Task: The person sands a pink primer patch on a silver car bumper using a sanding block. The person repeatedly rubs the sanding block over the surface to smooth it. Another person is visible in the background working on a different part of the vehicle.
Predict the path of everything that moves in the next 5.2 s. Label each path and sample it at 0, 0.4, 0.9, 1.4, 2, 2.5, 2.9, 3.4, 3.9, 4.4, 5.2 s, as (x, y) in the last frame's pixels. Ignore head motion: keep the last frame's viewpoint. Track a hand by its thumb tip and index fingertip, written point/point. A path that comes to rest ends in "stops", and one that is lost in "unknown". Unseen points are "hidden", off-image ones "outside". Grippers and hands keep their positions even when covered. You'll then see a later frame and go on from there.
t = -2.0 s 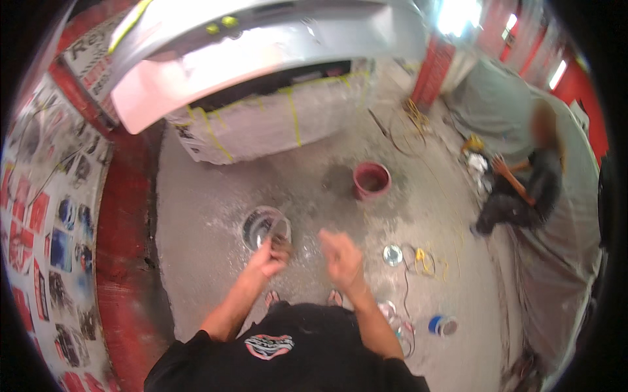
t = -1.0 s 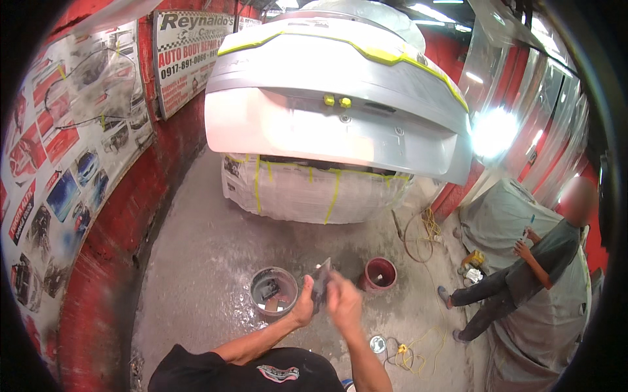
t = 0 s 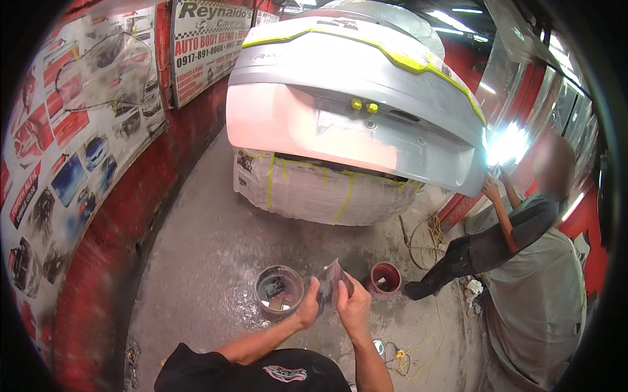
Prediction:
metal putty spreader: (329, 281) (325, 267) (352, 303) (367, 306) (369, 331) (388, 323) (395, 295) (407, 264) (437, 251) (447, 250) (441, 241)
metal putty spreader: (342, 283) (317, 306) (391, 285) (387, 293) (408, 309) (395, 334) (415, 304) (420, 290) (424, 267) (416, 249) (419, 250)
left hand: (310, 277)/(333, 267) (308, 262)/(334, 256) (349, 312)/(354, 302) (358, 311)/(361, 306) (367, 332)/(374, 328) (386, 326)/(386, 323) (392, 295)/(390, 290) (407, 264)/(401, 267) (439, 251)/(433, 252) (448, 252)/(446, 247) (444, 241)/(438, 240)
right hand: (332, 293)/(334, 279) (330, 304)/(331, 289) (408, 281)/(398, 282) (397, 294)/(390, 296) (423, 310)/(412, 310) (405, 329)/(396, 329) (411, 314)/(416, 309) (432, 282)/(428, 283) (430, 257)/(416, 266) (424, 237)/(407, 243) (423, 231)/(407, 238)

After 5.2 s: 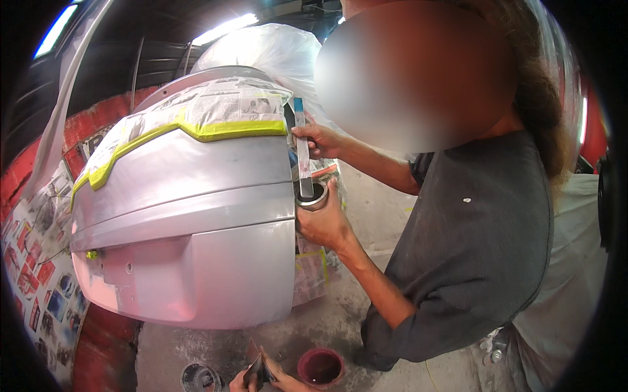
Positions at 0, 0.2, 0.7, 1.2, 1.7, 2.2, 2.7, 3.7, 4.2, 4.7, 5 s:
metal putty spreader: (252, 372) (253, 370) (254, 367) (267, 366) (217, 385) (173, 376) outside outside outside outside outside
metal putty spreader: (266, 367) (264, 364) (267, 367) (282, 364) (239, 390) outside outside outside outside outside outside
left hand: (254, 374)/(254, 369) (255, 373)/(255, 367) (254, 367)/(251, 361) (263, 371)/(259, 374) (208, 382)/(213, 384) (165, 374)/(173, 375) outside outside outside outside outside
right hand: (266, 344)/(249, 353) (265, 341)/(248, 350) (273, 342)/(254, 351) (291, 350)/(273, 355) (247, 371)/(232, 371) outside outside outside outside outside outside

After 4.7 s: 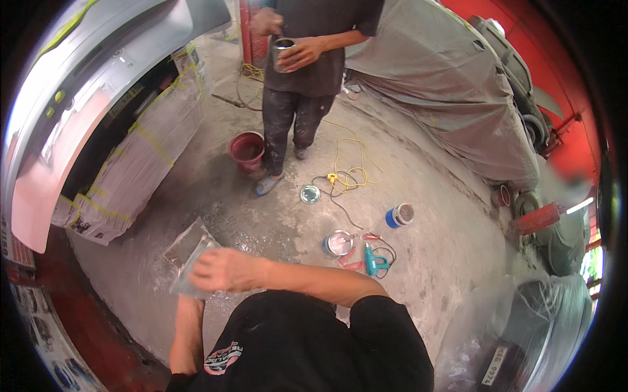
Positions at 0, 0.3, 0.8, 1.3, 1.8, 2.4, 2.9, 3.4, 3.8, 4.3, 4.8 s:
metal putty spreader: (188, 243) (193, 248) (199, 260) (268, 290) (298, 222) (268, 216) (265, 231) (290, 226) (231, 217) (253, 254) (231, 242)
metal putty spreader: (194, 274) (193, 276) (254, 239) (329, 258) (308, 239) (316, 207) (305, 210) (306, 189) (287, 204) (285, 207) (267, 216)
left hand: (197, 257)/(203, 256) (195, 257)/(202, 254) (179, 265)/(186, 259) (265, 287)/(262, 276) (273, 224)/(303, 204) (267, 244)/(235, 190) (254, 250)/(253, 190) (281, 251)/(285, 230) (227, 231)/(223, 217) (253, 258)/(250, 250) (226, 244)/(236, 248)
right hand: (210, 276)/(198, 268) (211, 285)/(200, 275) (265, 254)/(261, 245) (324, 270)/(326, 261) (315, 260)/(312, 241) (320, 219)/(315, 204) (319, 224)/(307, 208) (327, 177)/(316, 178) (303, 186)/(295, 188) (299, 194)/(290, 197) (272, 247)/(271, 235)

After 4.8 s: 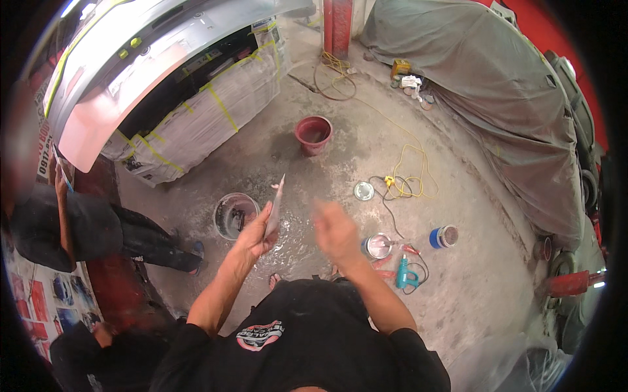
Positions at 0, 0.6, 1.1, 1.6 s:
metal putty spreader: (276, 206) (257, 223) (266, 215) (253, 212)
metal putty spreader: (318, 190) (294, 194) (281, 205) (291, 189)
left hand: (271, 206)/(279, 213) (264, 233)/(267, 234) (263, 222)/(266, 227) (242, 200)/(235, 201)
right hand: (313, 217)/(316, 206) (299, 213)/(293, 198) (287, 214)/(281, 202) (303, 206)/(296, 195)

